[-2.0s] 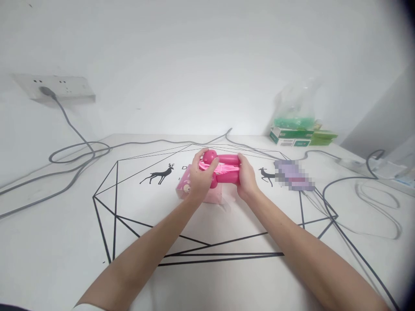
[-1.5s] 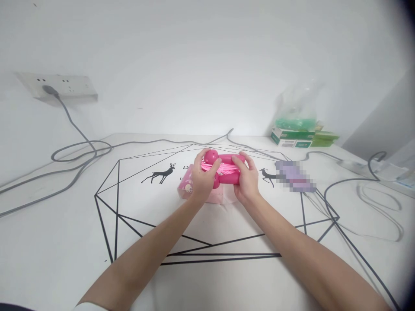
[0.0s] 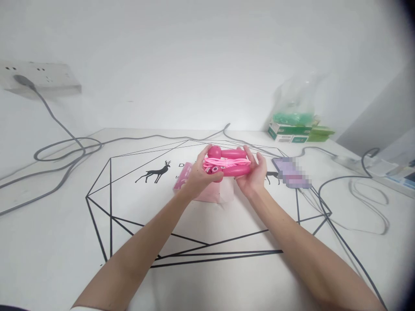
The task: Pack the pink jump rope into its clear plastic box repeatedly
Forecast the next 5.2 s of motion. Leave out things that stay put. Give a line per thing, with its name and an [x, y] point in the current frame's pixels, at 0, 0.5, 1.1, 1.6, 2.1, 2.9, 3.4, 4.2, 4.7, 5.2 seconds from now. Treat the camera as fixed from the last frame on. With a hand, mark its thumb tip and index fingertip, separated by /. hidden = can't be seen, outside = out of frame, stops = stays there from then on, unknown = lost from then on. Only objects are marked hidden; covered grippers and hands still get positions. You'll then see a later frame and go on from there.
pink jump rope: [226, 162] [228, 165] [242, 172] [244, 173] [252, 165] [234, 180] [231, 183] [222, 184] [225, 185] [222, 184]
left hand: [225, 173]/[213, 146] [232, 178]/[219, 149] [226, 195]/[229, 176] [222, 195]/[231, 177] [225, 179]/[227, 165] [227, 190]/[225, 170] stops
right hand: [257, 151]/[245, 146] [241, 155]/[249, 153] [258, 162]/[265, 161] [258, 165]/[265, 164] [270, 158]/[276, 159] [248, 169]/[254, 169] [246, 169]/[249, 170] [230, 176]/[228, 168] [228, 196]/[229, 169] [228, 181]/[227, 166]

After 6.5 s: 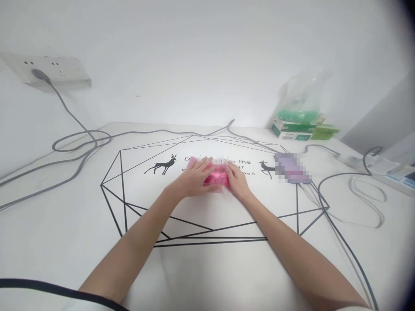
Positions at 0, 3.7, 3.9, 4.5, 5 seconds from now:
pink jump rope: [215, 176] [206, 173] stops
left hand: [221, 188]/[219, 167] [230, 194]/[224, 169] [234, 190]/[226, 166] [227, 182]/[224, 166] [225, 180]/[224, 163]
right hand: [227, 166]/[223, 163] [234, 159]/[224, 159] [232, 163]/[226, 160] [225, 172]/[224, 161] [226, 168]/[223, 157]

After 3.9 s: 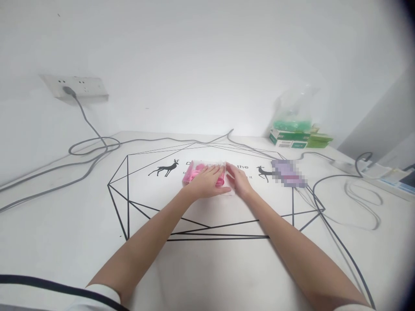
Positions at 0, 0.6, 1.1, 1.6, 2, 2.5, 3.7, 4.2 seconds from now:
left hand: [230, 190]/[224, 169] [224, 183]/[222, 168] [223, 181]/[222, 166] [222, 181]/[224, 165] [222, 181]/[224, 168] [224, 180]/[224, 166] [224, 183]/[227, 182] [225, 181]/[226, 179]
right hand: [229, 165]/[223, 163] [223, 174]/[222, 164] [224, 171]/[221, 161] [221, 170]/[214, 162] [227, 170]/[221, 162] [226, 180]/[221, 169] [238, 169]/[232, 165] [226, 179]/[223, 172]

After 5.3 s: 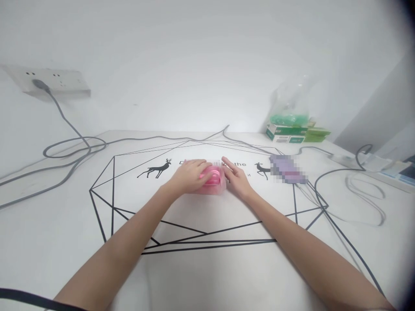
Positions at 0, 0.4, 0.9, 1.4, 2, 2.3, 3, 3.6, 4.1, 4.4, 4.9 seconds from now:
pink jump rope: [205, 177] [201, 177] [201, 178] [201, 178] [208, 177] [213, 177] [215, 175] [215, 173] stops
clear plastic box with pink end: [203, 178] [199, 178] [199, 179] [201, 179] [208, 179] [213, 178] [215, 177] [215, 175] stops
left hand: [212, 172]/[212, 168] [200, 170]/[202, 164] [200, 172]/[202, 166] [187, 194]/[197, 169] [206, 201]/[210, 173] [221, 203]/[215, 170] [220, 199]/[213, 171] [215, 193]/[212, 170] [215, 192]/[211, 170] [216, 191]/[212, 170] [189, 175]/[192, 170]
right hand: [223, 167]/[221, 156] [207, 177]/[211, 161] [209, 188]/[205, 172] [220, 183]/[210, 173] [223, 181]/[215, 174] [222, 182]/[215, 175] [221, 190]/[215, 178] [226, 189]/[218, 178] [224, 188]/[218, 178] [226, 186]/[218, 176] [241, 173]/[239, 166]

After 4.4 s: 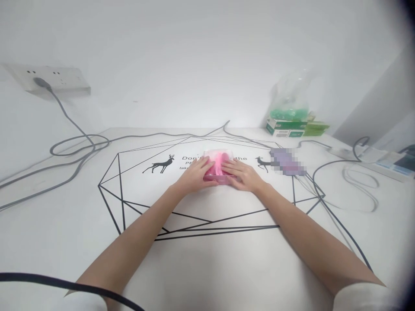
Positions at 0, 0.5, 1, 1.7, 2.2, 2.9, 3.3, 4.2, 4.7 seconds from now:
left hand: [219, 183]/[215, 164] [193, 169]/[195, 164] [196, 176]/[197, 171] [196, 177]/[197, 171] [196, 177]/[197, 171] [207, 162]/[208, 156] [223, 178]/[218, 169] [208, 176]/[216, 170] [224, 178]/[222, 167]
right hand: [228, 178]/[220, 169] [242, 166]/[240, 159] [239, 174]/[236, 170] [240, 174]/[237, 170] [239, 174]/[237, 170] [235, 157]/[230, 151] [224, 160]/[219, 157] [223, 161]/[220, 159] [225, 160]/[223, 162]

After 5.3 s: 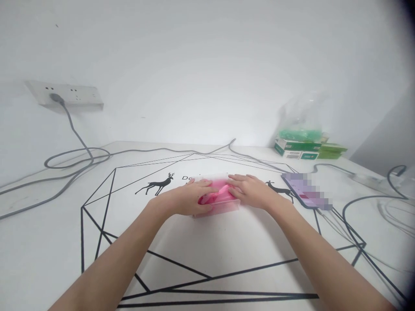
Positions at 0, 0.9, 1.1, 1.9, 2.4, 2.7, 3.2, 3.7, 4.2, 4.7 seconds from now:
left hand: [210, 206]/[219, 199] [210, 206]/[216, 189] [208, 205]/[215, 190] [228, 204]/[233, 193] [235, 211]/[235, 206] [233, 211]/[238, 203] [234, 210]/[238, 207] [236, 211]/[239, 203] [237, 215]/[239, 201] [248, 220]/[239, 210]
right hand: [231, 188]/[226, 185] [226, 192]/[222, 185] [226, 192]/[223, 188] [237, 189]/[229, 185] [244, 197]/[235, 181] [243, 202]/[236, 181] [240, 184]/[233, 167] [240, 189]/[232, 182] [243, 195]/[235, 183] [243, 193]/[233, 188]

